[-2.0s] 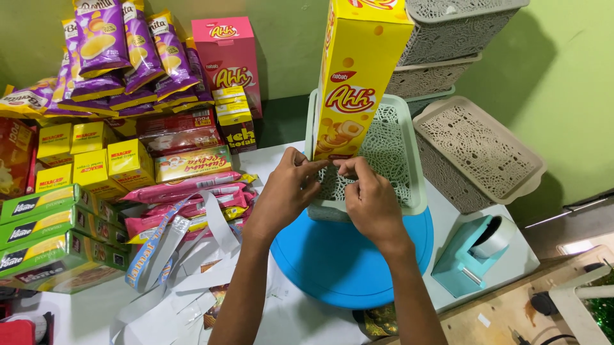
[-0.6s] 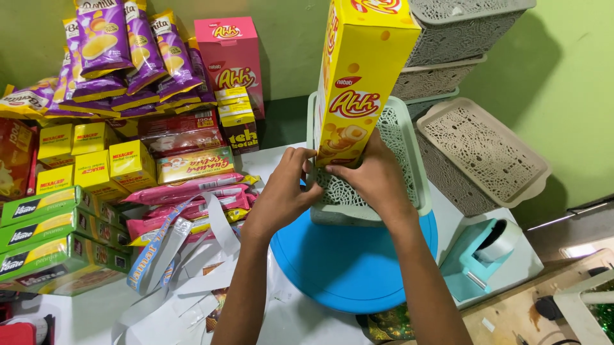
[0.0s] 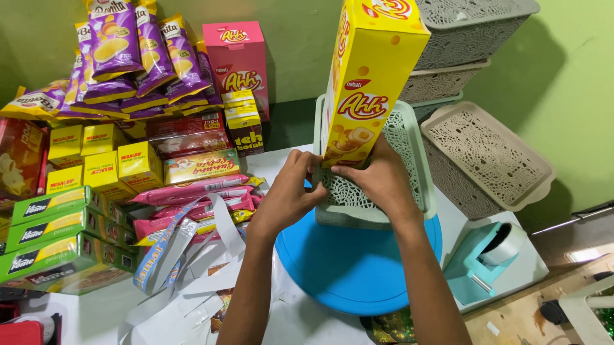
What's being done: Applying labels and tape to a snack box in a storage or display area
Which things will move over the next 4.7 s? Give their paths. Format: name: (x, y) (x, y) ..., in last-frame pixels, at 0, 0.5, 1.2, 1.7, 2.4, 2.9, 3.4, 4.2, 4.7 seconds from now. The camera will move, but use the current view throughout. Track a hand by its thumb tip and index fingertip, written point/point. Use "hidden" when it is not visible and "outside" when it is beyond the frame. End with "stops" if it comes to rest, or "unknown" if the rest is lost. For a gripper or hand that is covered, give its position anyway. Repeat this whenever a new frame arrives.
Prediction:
left hand: (324, 187)/(323, 161) (323, 187)/(321, 163) (328, 188)/(314, 151) (335, 194)/(347, 174) (338, 198)/(347, 176) (337, 197)/(350, 179) (336, 190)/(350, 178) (333, 186)/(337, 165) (320, 185)/(335, 178)
right hand: (326, 168)/(360, 139) (324, 158)/(353, 150) (338, 169)/(370, 134) (347, 196)/(352, 187) (348, 201)/(352, 190) (345, 201)/(352, 189) (340, 201)/(351, 189) (337, 200)/(351, 182) (337, 201)/(348, 184)

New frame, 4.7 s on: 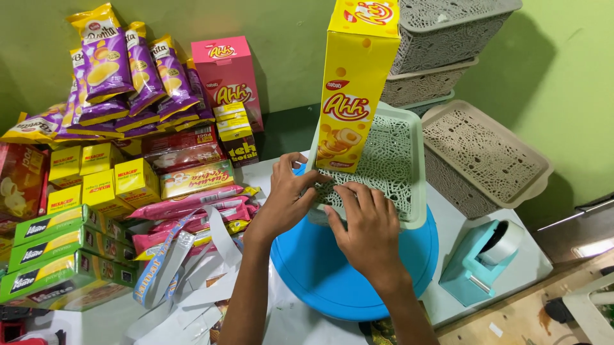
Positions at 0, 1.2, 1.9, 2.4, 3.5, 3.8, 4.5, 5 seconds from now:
tall yellow Ahh snack box: (352, 86) (352, 86) (352, 86) (352, 86) (352, 86) (352, 86) (343, 91) (291, 134)
mint green lidded lattice basket: (367, 168) (367, 168) (367, 168) (367, 168) (367, 168) (367, 168) (363, 168) (323, 201)
left hand: (311, 191)/(326, 183) (313, 194)/(328, 178) (309, 191)/(331, 168) (310, 193)/(333, 171) (312, 196)/(329, 175) (319, 189)/(327, 181) (302, 201)/(307, 207) (245, 207)/(244, 166)
right hand: (327, 206)/(338, 188) (327, 205)/(337, 191) (328, 205)/(338, 190) (329, 205)/(338, 193) (329, 205)/(337, 193) (330, 206)/(337, 192) (349, 221)/(340, 221) (386, 254)/(386, 226)

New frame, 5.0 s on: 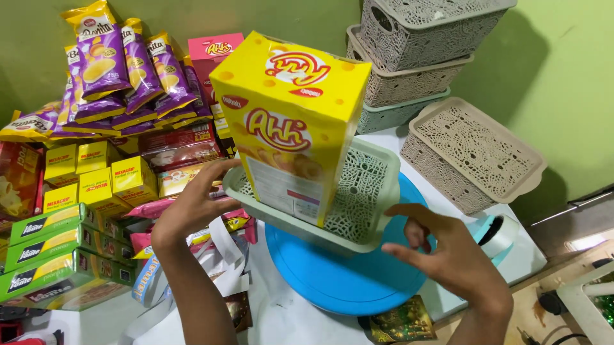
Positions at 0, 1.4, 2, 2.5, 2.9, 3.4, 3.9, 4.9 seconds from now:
tall yellow Ahh snack box: (290, 129) (406, 111) (405, 98) stops
mint green lidded lattice basket: (321, 196) (337, 165) (341, 158) stops
left hand: (243, 203)/(242, 162) (349, 227)/(346, 221) (379, 217)/(374, 211) (343, 203)/(349, 201) (347, 207)/(347, 203) (344, 196)/(345, 196) (334, 184)/(336, 183) (479, 268)/(480, 249)
right hand: (385, 247)/(384, 220) (376, 205)/(409, 156) (373, 236)/(368, 201) (405, 218)/(405, 224) (345, 241)/(350, 197) (337, 234)/(347, 192) (332, 234)/(347, 189) (483, 289)/(488, 271)

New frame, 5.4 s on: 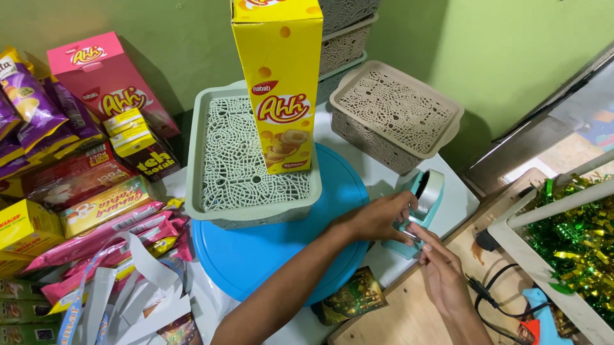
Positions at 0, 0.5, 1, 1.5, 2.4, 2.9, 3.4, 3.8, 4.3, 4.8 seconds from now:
tall yellow Ahh snack box: (281, 84) (281, 84) (281, 84) (281, 84) (281, 84) (294, 75) (273, 73) (246, 74) (262, 72) (262, 72)
mint green lidded lattice basket: (252, 158) (252, 158) (252, 158) (252, 158) (252, 158) (246, 150) (231, 156) (194, 174) (175, 168) (175, 168)
round blue turntable: (280, 228) (280, 228) (280, 228) (280, 228) (280, 228) (278, 237) (273, 237) (253, 246) (247, 246) (247, 246)
strip of clear tape: (413, 228) (414, 238) (410, 243) (400, 244) (270, 176) (268, 180) (270, 185) hidden hidden hidden
left hand: (409, 248)/(414, 212) (401, 248)/(413, 213) (401, 247)/(410, 218) (399, 238)/(415, 217) (255, 186)/(263, 174) (261, 182)/(267, 182) (273, 196)/(272, 188) (218, 192)/(227, 154) (115, 214)/(153, 141) (135, 182)/(166, 135)
right hand: (427, 246)/(418, 224) (426, 253)/(415, 242) (419, 258)/(408, 245) (408, 260)/(397, 250) (301, 172)/(282, 179) (282, 189)/(273, 189) (283, 186)/(277, 187) (382, 217)/(343, 119) (428, 217)/(373, 110) (400, 262)/(375, 124)

